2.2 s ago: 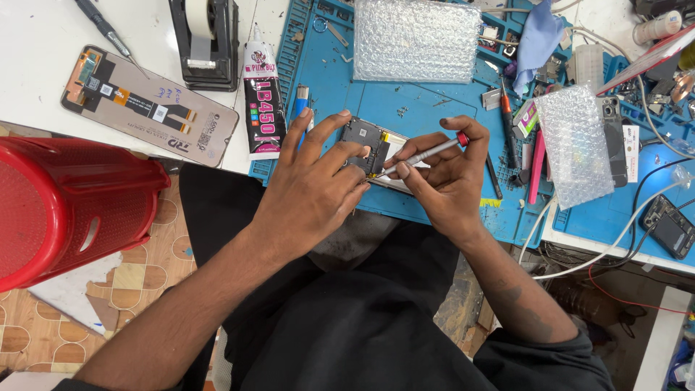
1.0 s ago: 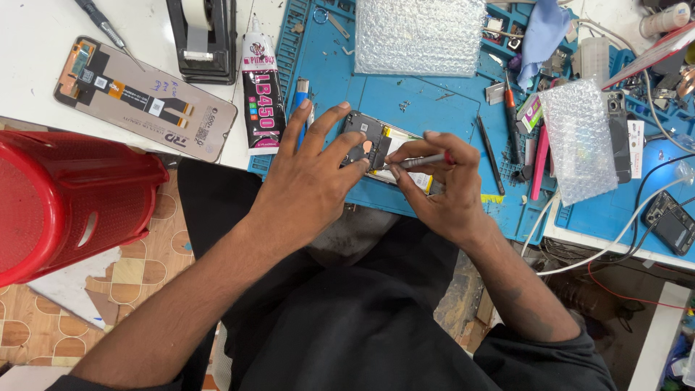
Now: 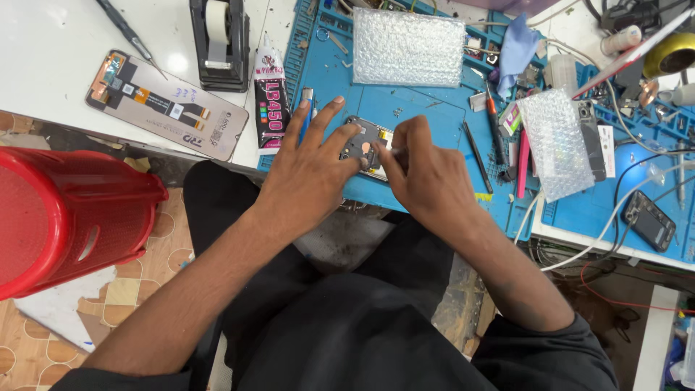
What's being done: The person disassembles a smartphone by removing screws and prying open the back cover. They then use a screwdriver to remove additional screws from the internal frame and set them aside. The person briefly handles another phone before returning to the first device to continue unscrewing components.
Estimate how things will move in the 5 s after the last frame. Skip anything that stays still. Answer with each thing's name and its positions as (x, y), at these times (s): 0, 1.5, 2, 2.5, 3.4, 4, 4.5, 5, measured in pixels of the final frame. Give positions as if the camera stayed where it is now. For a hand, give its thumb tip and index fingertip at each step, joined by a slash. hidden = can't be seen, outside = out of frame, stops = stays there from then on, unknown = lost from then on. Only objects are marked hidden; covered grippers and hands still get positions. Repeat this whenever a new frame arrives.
silver precision screwdriver with red cap: (400, 153) (456, 102) (453, 108) (398, 128) (395, 137) (361, 153) (364, 152) (368, 150)
left hand: (341, 172)/(353, 170) (333, 157)/(346, 148) (325, 148)/(334, 145) (324, 151)/(329, 153) (330, 150)/(336, 149) (311, 136)/(317, 132) (307, 131)/(316, 119) (306, 135)/(317, 120)
right hand: (383, 151)/(405, 137) (434, 107)/(479, 66) (432, 116)/(475, 74) (378, 136)/(411, 92) (372, 152)/(401, 107) (353, 161)/(359, 146) (351, 154)/(359, 138) (351, 148)/(370, 134)

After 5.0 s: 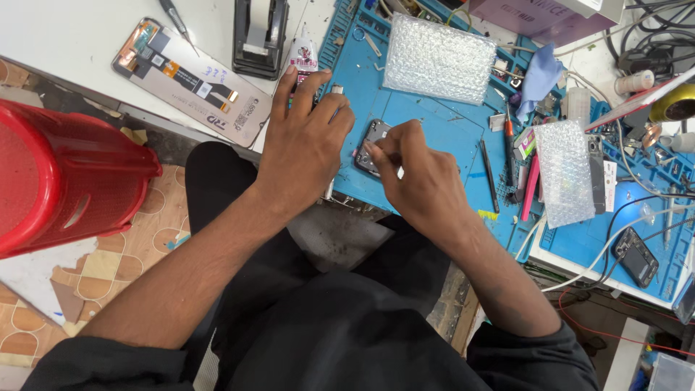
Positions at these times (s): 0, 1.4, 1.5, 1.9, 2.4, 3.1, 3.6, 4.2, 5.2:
silver precision screwdriver with red cap: (391, 155) (479, 117) (482, 117) (479, 125) (479, 138) (432, 146) (427, 143) (405, 151) (524, 136)
left hand: (328, 132)/(343, 119) (390, 169)/(395, 132) (407, 177)/(410, 131) (414, 174)/(408, 116) (395, 158)/(394, 119) (348, 193)/(372, 163) (351, 195)/(371, 163) (349, 193)/(372, 162) (339, 191)/(366, 167)
right hand: (374, 151)/(395, 140) (462, 116)/(505, 85) (467, 114)/(511, 85) (461, 122)/(509, 97) (460, 137)/(511, 108) (409, 146)/(454, 113) (408, 146)/(447, 112) (393, 159)/(406, 139) (499, 138)/(560, 114)

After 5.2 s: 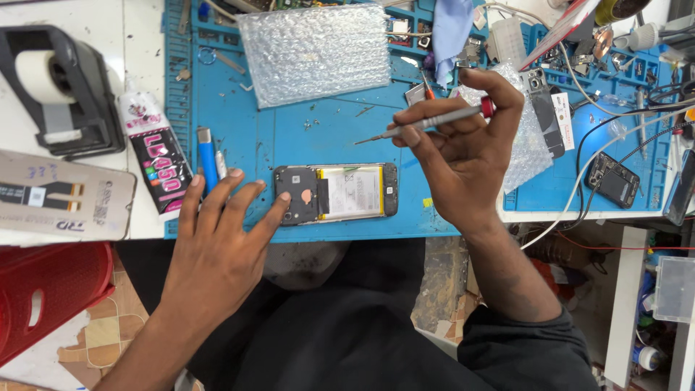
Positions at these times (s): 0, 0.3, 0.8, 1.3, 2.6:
silver precision screwdriver with red cap: (432, 122) (432, 137) (339, 169) (348, 160) (356, 149)
left hand: (262, 234)/(281, 200) (268, 231)/(281, 199) (282, 231)/(285, 199) (286, 231)/(285, 201) (297, 227)/(285, 190)
right hand: (408, 129)/(462, 88) (416, 139)/(469, 103) (322, 181)/(337, 139) (330, 172)/(353, 128) (342, 159)/(368, 115)

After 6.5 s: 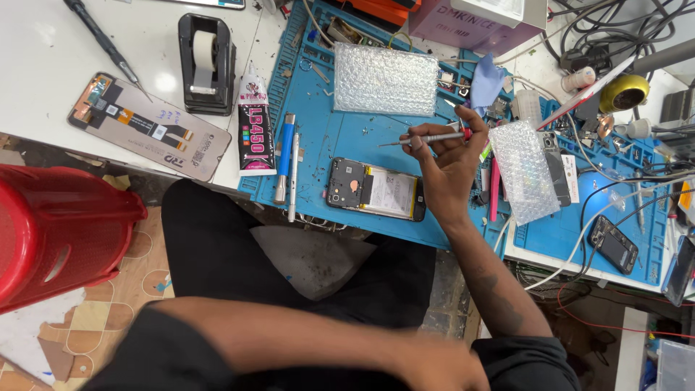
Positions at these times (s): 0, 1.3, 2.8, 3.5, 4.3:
silver precision screwdriver with red cap: (432, 138) (425, 142) (428, 143) (417, 157) (387, 173)
left hand: (473, 385)/(472, 390) (369, 163)/(370, 146) (373, 164)/(367, 154) (318, 178)/(328, 165) (315, 207)/(326, 196)
right hand: (414, 139)/(453, 108) (410, 144)/(448, 112) (413, 145)/(453, 113) (395, 162)/(437, 126) (371, 181)/(403, 146)

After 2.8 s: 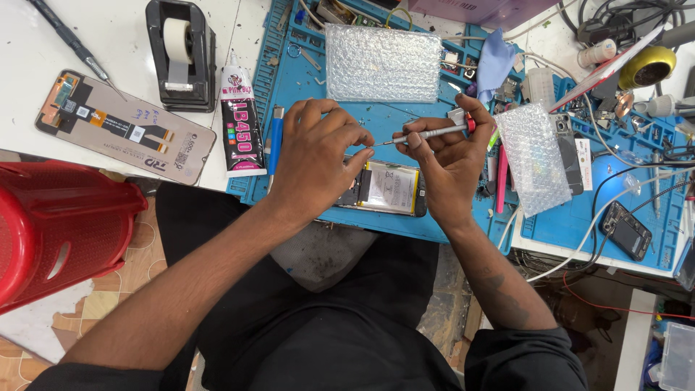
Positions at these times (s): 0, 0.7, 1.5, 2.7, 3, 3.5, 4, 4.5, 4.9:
silver precision screwdriver with red cap: (430, 134) (418, 150) (386, 168) (343, 174) (348, 169) (337, 178) (432, 124) (425, 128) (404, 162)
left hand: (370, 157)/(364, 147) (312, 175)/(322, 161) (310, 206)/(322, 193) (306, 208)/(321, 189) (307, 211)/(323, 190) (303, 211)/(319, 192) (305, 205)/(325, 182) (305, 198)/(323, 180) (311, 199)/(327, 181)
right hand: (413, 137)/(457, 100) (395, 155)/(439, 115) (369, 176)/(403, 139) (330, 176)/(343, 151) (332, 182)/(343, 151) (332, 185)/(336, 162) (407, 129)/(446, 93) (402, 133)/(444, 93) (385, 172)/(422, 129)

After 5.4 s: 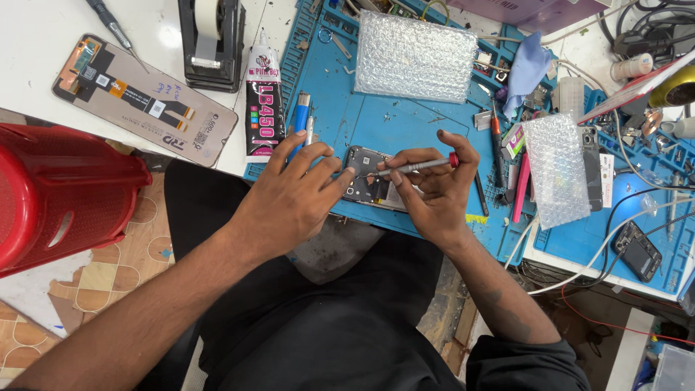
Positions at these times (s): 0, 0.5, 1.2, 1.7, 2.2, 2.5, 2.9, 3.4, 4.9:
silver precision screwdriver with red cap: (418, 166) (418, 183) (422, 182) (422, 171) (416, 169) (414, 172) (384, 173) (383, 177) (459, 116)
left hand: (331, 194)/(347, 172) (352, 200)/(349, 187) (353, 199)/(349, 186) (343, 189)/(342, 178) (341, 187)/(341, 175) (339, 188)/(341, 173) (325, 181)/(337, 159) (323, 177)/(337, 156) (327, 182)/(349, 171)
right hand: (397, 174)/(438, 134) (395, 191)/(441, 154) (398, 189)/(447, 152) (399, 179)/(447, 139) (398, 177)/(439, 138) (395, 180)/(433, 145) (373, 182)/(393, 168) (365, 174)/(381, 158) (436, 118)/(490, 82)

